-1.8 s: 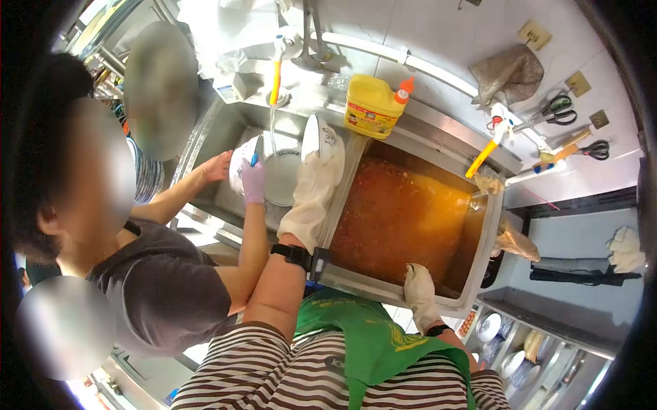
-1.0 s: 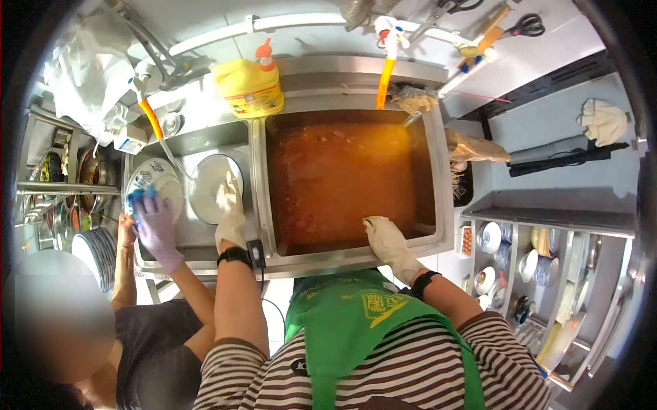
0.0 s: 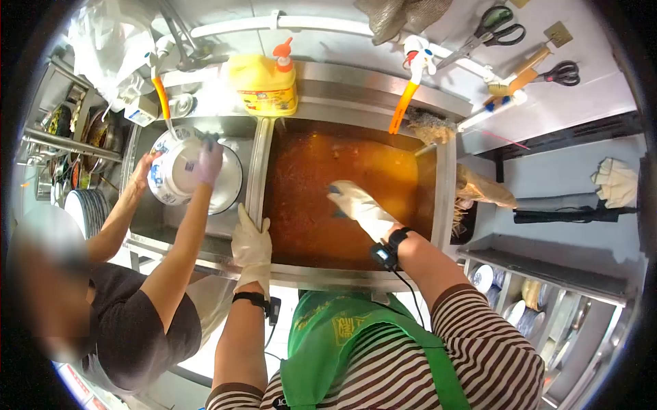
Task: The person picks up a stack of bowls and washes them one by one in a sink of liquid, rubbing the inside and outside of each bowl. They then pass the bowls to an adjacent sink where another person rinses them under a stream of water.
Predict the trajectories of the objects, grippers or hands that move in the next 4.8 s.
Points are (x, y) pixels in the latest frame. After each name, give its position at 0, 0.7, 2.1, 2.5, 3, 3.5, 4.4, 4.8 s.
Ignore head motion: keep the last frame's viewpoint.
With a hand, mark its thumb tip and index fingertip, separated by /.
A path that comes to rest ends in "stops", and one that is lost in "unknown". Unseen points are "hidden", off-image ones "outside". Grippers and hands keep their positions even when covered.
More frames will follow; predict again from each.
blue scrubbing cloth: (337, 203) (350, 229) (329, 105) stops
left hand: (267, 223)/(238, 207) (359, 212)/(365, 219) (347, 117)/(322, 114) (282, 174)/(268, 157) (268, 219)/(240, 195) stops
right hand: (331, 196)/(332, 188) (352, 219)/(339, 212) (373, 189)/(361, 188) (351, 208)/(346, 210) (344, 227)/(344, 225) (348, 228)/(347, 226) (350, 217)/(348, 212) (348, 209)/(350, 204)

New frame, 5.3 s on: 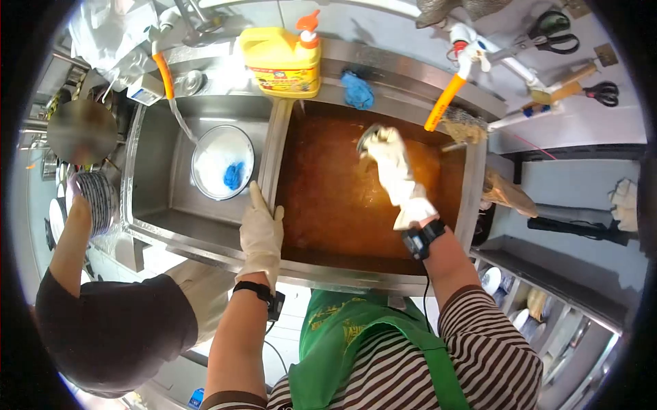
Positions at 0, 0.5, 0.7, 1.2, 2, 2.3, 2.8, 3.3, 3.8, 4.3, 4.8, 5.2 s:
round metal drain strainer: (370, 140) (391, 99) (391, 99) (373, 185) (402, 103) (388, 101) stops
right hand: (366, 137)/(368, 134) (380, 172)/(379, 171) (391, 138)/(394, 132) (370, 187)/(366, 179) (404, 116)/(400, 98) (404, 131)/(404, 115) (360, 192)/(360, 192) (361, 211)/(360, 213) (370, 206)/(363, 204) (377, 210)/(379, 209) (368, 206)/(366, 205) (357, 192)/(356, 193)

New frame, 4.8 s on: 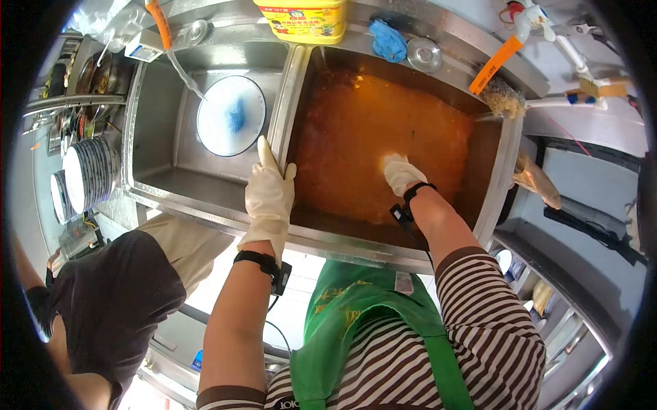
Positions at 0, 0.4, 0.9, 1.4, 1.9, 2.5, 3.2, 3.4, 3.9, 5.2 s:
right hand: (390, 170)/(387, 168) (378, 153)/(377, 154) (378, 168)/(378, 166) (384, 176)/(382, 177) (380, 167)/(376, 166) (381, 163)/(376, 158) (380, 165)/(378, 164) (380, 165)/(379, 167) (379, 166)/(379, 165) (401, 161)/(404, 165)

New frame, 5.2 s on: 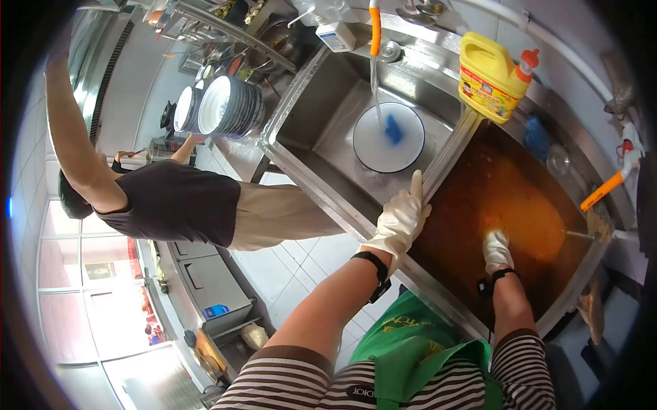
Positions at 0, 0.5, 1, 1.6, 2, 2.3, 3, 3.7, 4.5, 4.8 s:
right hand: (502, 245)/(502, 250) (493, 249)/(494, 251) (491, 249)/(490, 249) (480, 241)/(478, 241) (479, 237)/(478, 238) (475, 239)/(474, 239) (488, 251)/(489, 254) (481, 230)/(478, 233) (489, 243)/(486, 248) (500, 248)/(499, 254)

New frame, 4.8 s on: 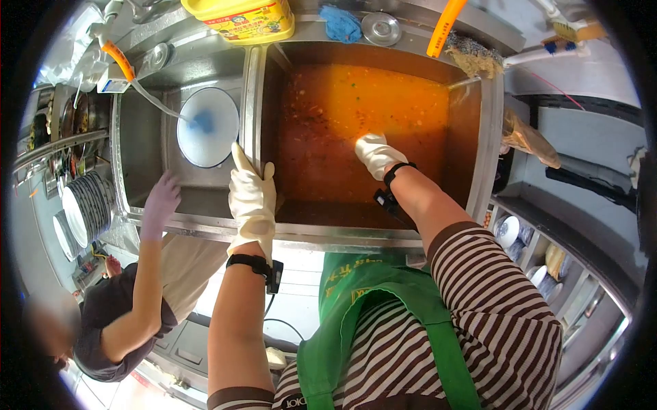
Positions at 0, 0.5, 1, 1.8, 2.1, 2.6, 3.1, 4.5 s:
cream rubber glove: hidden hidden hidden hidden hidden (436, 204) (436, 179) (477, 106)
left hand: (271, 166)/(235, 148) (268, 166)/(230, 146) (267, 165)/(231, 145) (267, 169)/(230, 149) (336, 156)/(324, 132) (384, 99)/(388, 101) (357, 89)/(360, 93) (387, 200)/(399, 191)
right hand: (383, 146)/(386, 152) (358, 152)/(357, 153) (358, 149)/(356, 148) (394, 157)/(392, 146) (400, 169)/(389, 152) (435, 196)/(413, 152) (493, 211)/(474, 189) (468, 20)/(486, 30)

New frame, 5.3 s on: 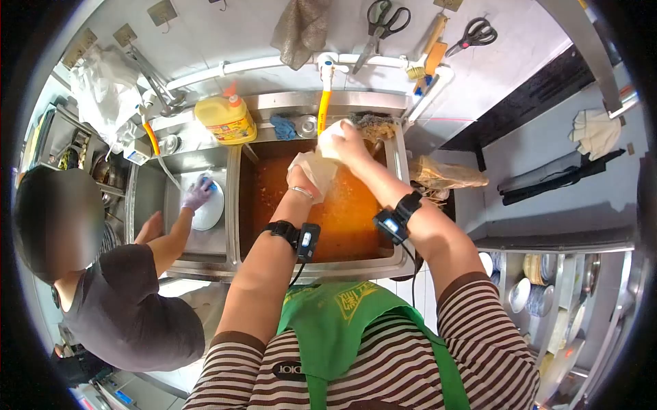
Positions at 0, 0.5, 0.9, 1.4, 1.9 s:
cream rubber glove: (333, 140) (330, 171) (336, 176) (317, 167) (321, 202)
cream rubber glove: (313, 172) (311, 182) (323, 174) (297, 169) (310, 182)
left hand: (326, 177)/(327, 171) (320, 158)/(332, 157) (319, 165)/(326, 159) (313, 160)/(313, 145) (302, 178)/(311, 173)
right hand: (332, 134)/(334, 125) (328, 174)/(327, 170) (328, 216)/(323, 206) (323, 87)/(326, 82) (319, 184)/(321, 162)

